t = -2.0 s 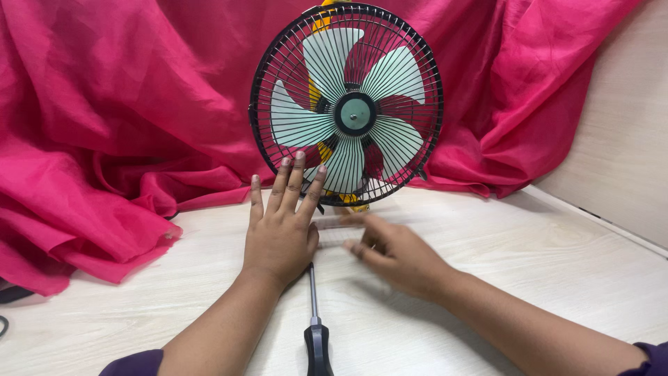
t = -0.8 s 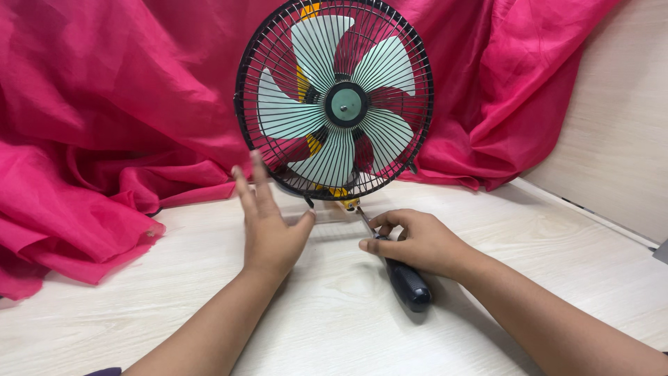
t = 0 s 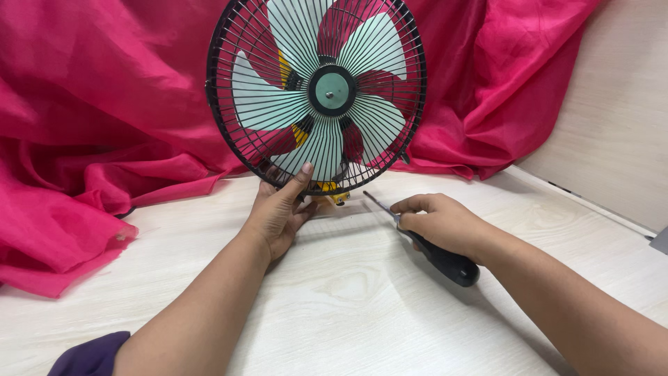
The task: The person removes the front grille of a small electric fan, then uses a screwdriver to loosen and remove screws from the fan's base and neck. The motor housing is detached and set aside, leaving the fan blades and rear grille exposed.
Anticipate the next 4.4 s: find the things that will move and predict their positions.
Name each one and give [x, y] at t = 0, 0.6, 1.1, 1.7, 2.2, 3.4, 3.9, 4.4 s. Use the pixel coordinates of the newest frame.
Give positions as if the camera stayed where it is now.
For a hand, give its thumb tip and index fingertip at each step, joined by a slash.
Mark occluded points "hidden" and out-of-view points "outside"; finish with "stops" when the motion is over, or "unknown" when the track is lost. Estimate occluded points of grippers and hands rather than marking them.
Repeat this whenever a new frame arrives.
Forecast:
black-handled screwdriver: [420, 238] [397, 220] stops
left hand: [310, 168]/[296, 163] [309, 172]/[296, 171] [308, 173]/[293, 172] [195, 102]/[227, 100] [200, 92]/[209, 87] [204, 106]/[204, 88] [259, 159]/[250, 164] [291, 201]/[248, 161]
right hand: [400, 224]/[393, 216] [397, 183]/[412, 163] [380, 131]/[379, 127] [369, 147]/[384, 136] stops

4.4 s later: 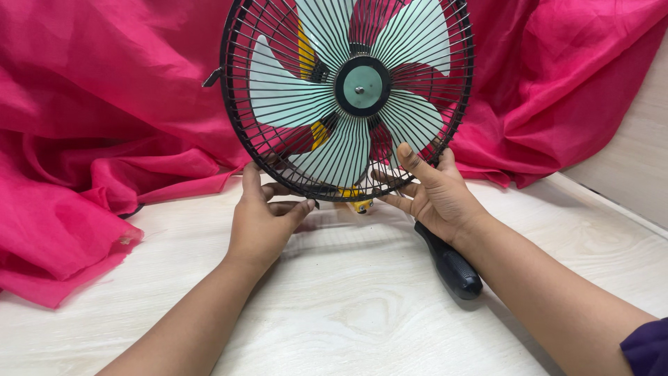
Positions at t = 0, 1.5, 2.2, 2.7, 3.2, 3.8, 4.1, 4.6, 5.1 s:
left hand: [310, 205]/[265, 159] [316, 152]/[304, 142] [319, 153]/[312, 149] [319, 158]/[313, 152] [318, 158]/[313, 153] [321, 158]/[316, 153] [322, 159]/[316, 151] [318, 154]/[314, 152] [323, 154]/[309, 148]
right hand: [401, 151]/[419, 137] [405, 150]/[418, 137] [446, 149]/[412, 145] [483, 61]/[451, 78] outside/[436, 14] outside outside/[466, 7] [490, 11]/[462, 39] [429, 99]/[471, 72]

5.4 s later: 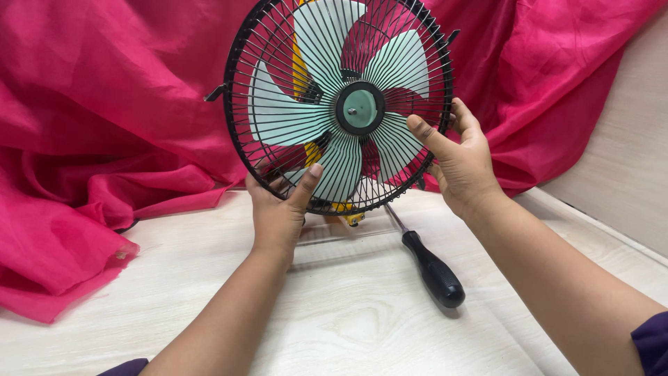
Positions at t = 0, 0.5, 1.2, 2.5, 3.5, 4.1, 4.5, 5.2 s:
black-handled screwdriver: [415, 247] [415, 247] [415, 247] [415, 247] [415, 247] [416, 246] [400, 245] [438, 250]
black wire front grille: [356, 107] [359, 105] [419, 108] [503, 181] [487, 192] stops
electric fan with mint-green blades: [351, 111] [351, 108] [347, 105] [347, 105] [347, 105] [343, 104] [339, 103] [335, 102]
left hand: [320, 167]/[272, 155] [321, 166]/[231, 147] [386, 166]/[287, 97] [429, 216]/[442, 196] [322, 180]/[325, 148] [344, 206]/[327, 210] [335, 199]/[334, 199] [336, 201]/[331, 197]
right hand: [415, 121]/[435, 99] [405, 138]/[465, 99] [478, 126]/[462, 120] [584, 142]/[562, 145] [425, 223]/[419, 201] [398, 255]/[411, 230] [392, 243]/[393, 227] [449, 244]/[427, 243]

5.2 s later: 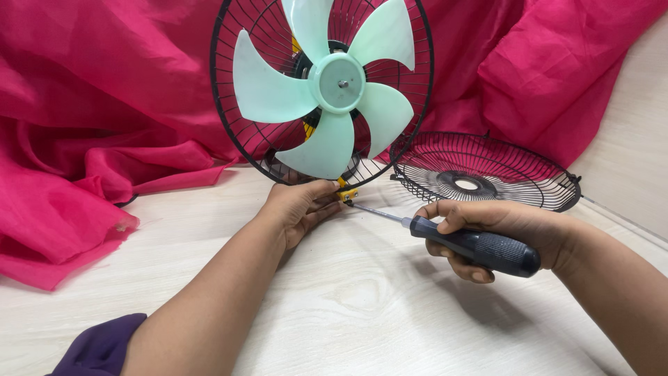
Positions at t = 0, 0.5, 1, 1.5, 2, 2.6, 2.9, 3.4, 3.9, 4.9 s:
black-handled screwdriver: [434, 231] [436, 235] [451, 237] [445, 229] [430, 232] [449, 218] [438, 227] [440, 228] [437, 239] [427, 240]
left hand: [335, 184]/[330, 180] [358, 206]/[318, 182] [365, 201]/[334, 191] [354, 200]/[330, 192] [350, 201]/[327, 196] [351, 199]/[313, 194] [351, 201]/[317, 195] [352, 199]/[318, 194] [352, 201]/[325, 197] [349, 202]/[326, 199]
right hand: [445, 225]/[424, 226] [441, 230]/[421, 226] [463, 227]/[425, 220] [454, 227]/[420, 214] [435, 216]/[409, 234] [462, 201]/[447, 226] [449, 212]/[435, 236] [455, 215]/[420, 218] [440, 240]/[414, 219] [415, 230]/[406, 237]

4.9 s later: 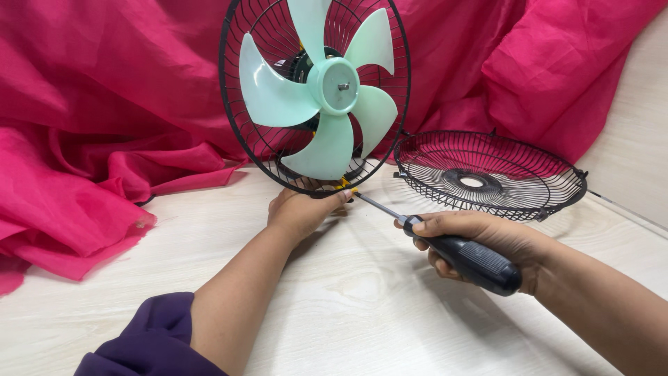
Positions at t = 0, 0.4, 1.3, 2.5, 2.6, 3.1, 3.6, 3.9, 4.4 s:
black-handled screwdriver: [427, 233] [431, 229] [418, 245] [422, 243] [422, 242] [431, 222] [426, 224] [420, 240] [414, 239]
right hand: [416, 223]/[409, 231] [434, 216]/[402, 227] [419, 227]/[389, 235] [405, 246]/[400, 231] [398, 243]/[387, 212] [435, 207]/[415, 218] [421, 202]/[395, 209] [399, 227]/[383, 212] [397, 245]/[381, 206]

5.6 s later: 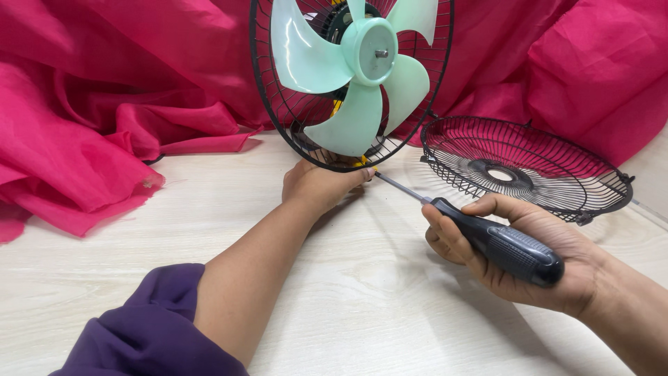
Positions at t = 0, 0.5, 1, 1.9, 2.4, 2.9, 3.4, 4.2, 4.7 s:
black-handled screwdriver: [455, 215] [460, 212] [453, 218] [454, 223] [452, 228] [450, 233] [451, 222] [452, 224] [458, 217]
right hand: [465, 204]/[441, 220] [462, 199]/[447, 205] [468, 212]/[463, 235] [469, 217]/[464, 240] [455, 221]/[455, 245] [458, 225]/[446, 237] [447, 207]/[438, 213] [440, 237]/[430, 190] [474, 215]/[446, 218]

